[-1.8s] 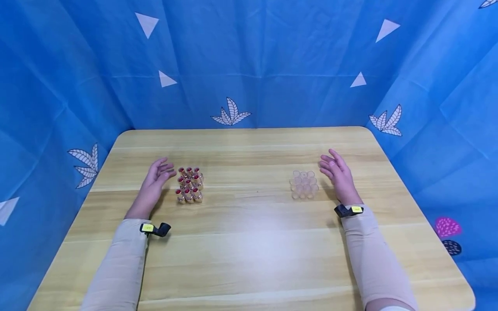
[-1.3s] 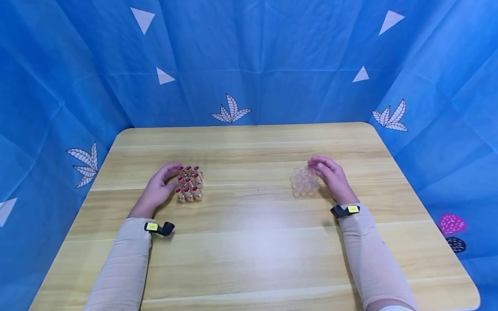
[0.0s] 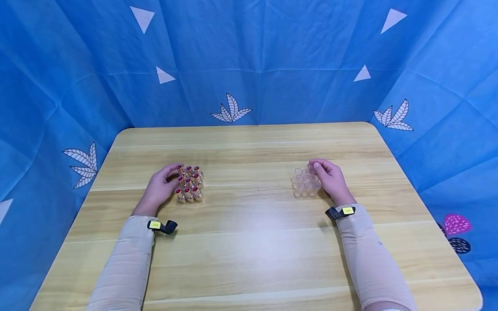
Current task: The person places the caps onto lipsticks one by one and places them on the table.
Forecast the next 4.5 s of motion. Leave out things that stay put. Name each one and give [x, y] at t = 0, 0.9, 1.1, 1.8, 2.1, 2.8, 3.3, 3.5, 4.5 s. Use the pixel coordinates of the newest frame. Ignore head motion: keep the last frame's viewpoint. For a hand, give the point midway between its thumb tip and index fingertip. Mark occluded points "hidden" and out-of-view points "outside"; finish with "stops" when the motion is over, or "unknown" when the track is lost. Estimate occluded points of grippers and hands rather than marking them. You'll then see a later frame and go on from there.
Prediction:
gold lipstick with red tip: [181, 171] [162, 159] [166, 152] [193, 142] [212, 144] [240, 152] [251, 156] stops
clear plastic lipstick cap: [312, 168] [323, 160] [327, 155] [330, 137] [320, 134] [303, 135] [279, 141] [277, 142] [265, 146]
left hand: [177, 172] [158, 159] [156, 153] [180, 145] [201, 149] [229, 156] [240, 160] stops
right hand: [311, 163] [327, 153] [332, 149] [342, 131] [333, 126] [312, 125] [288, 130] [285, 131] [272, 135]

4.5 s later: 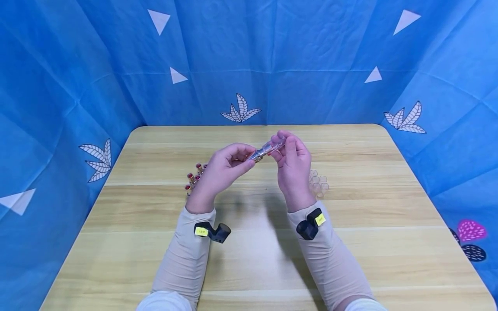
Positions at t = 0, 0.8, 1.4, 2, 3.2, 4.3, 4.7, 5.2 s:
gold lipstick with red tip: [261, 153] [262, 152] [261, 152] [260, 152] [259, 151] [273, 149] [276, 156] [277, 163]
clear plastic lipstick cap: [275, 145] [268, 148] [268, 148] [267, 148] [267, 145] [278, 145] [279, 152] [279, 157]
left hand: [251, 157] [251, 156] [252, 156] [251, 155] [249, 155] [197, 138] [180, 138] [159, 146]
right hand: [281, 133] [277, 135] [276, 135] [275, 135] [275, 138] [283, 139] [278, 146] [275, 154]

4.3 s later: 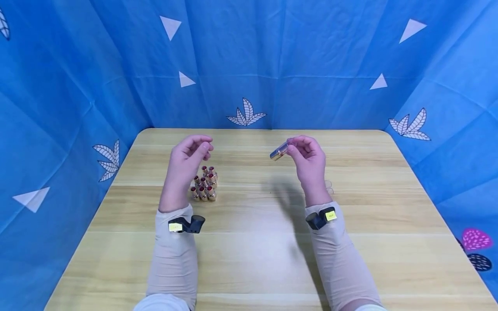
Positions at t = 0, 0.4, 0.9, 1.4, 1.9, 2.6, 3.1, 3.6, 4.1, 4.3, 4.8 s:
gold lipstick with red tip: [278, 153] [281, 160] [282, 166] [282, 173] stops
clear plastic lipstick cap: [283, 149] [284, 156] [284, 161] [284, 168] stops
left hand: [206, 142] [188, 141] [168, 148] [172, 154] [176, 156] [182, 159] [193, 165] [195, 170] [197, 170] stops
right hand: [288, 143] [284, 150] [280, 158] [279, 165] [280, 166] [280, 166] [311, 154] [317, 169] [315, 171] stops

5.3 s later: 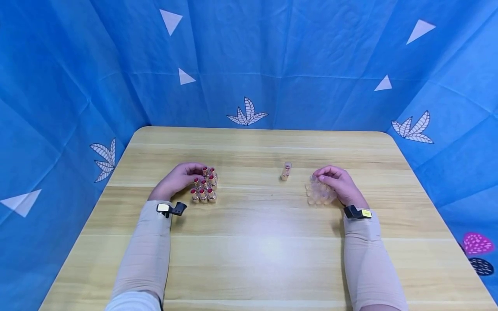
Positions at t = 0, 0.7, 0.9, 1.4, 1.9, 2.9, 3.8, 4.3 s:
gold lipstick with red tip: [205, 172] [202, 170] [199, 169] [193, 165] [193, 163] [189, 161] [182, 155] [181, 151]
clear plastic lipstick cap: [317, 178] [318, 179] [319, 178] [324, 174] [326, 172] [326, 173] [332, 172] [342, 167]
left hand: [201, 173] [197, 171] [194, 170] [189, 167] [188, 166] [183, 162] [177, 156] [175, 153]
right hand: [317, 176] [318, 176] [319, 175] [324, 171] [328, 168] [327, 167] [336, 164] [347, 159]

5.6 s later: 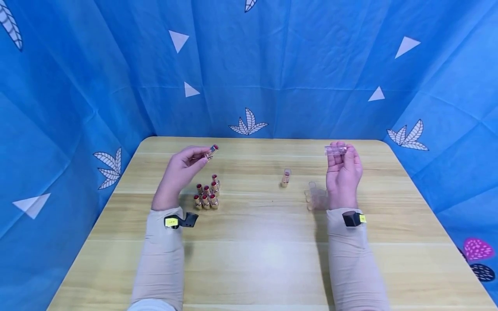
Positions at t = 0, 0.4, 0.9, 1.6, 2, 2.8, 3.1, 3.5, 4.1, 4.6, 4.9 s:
gold lipstick with red tip: [211, 152] [220, 154] [235, 160] [252, 166] [255, 167] stops
clear plastic lipstick cap: [335, 150] [322, 148] [307, 148] [283, 155] [274, 159] [268, 161] [266, 161] [265, 161] stops
left hand: [204, 155] [212, 155] [227, 160] [243, 167] [246, 168] [249, 167] stops
right hand: [348, 146] [333, 143] [318, 143] [292, 148] [283, 150] [276, 152] [274, 153] [272, 154] [271, 155] stops

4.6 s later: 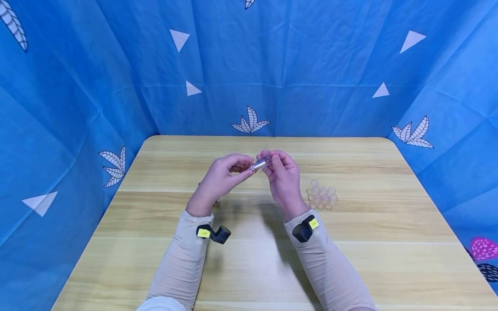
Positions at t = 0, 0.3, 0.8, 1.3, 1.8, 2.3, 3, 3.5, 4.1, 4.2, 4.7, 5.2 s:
gold lipstick with red tip: [258, 166] [258, 166] [257, 167] [256, 168] [256, 165] [262, 171] [264, 176] stops
left hand: [249, 167] [250, 168] [252, 169] [252, 170] [255, 167] [259, 173] [262, 177] [263, 177] [245, 158] [235, 152] [188, 160] [206, 174]
right hand: [270, 155] [268, 155] [268, 156] [262, 158] [298, 147] [318, 150] [309, 165] [306, 169] [307, 171] [307, 171] [305, 176] [305, 177]

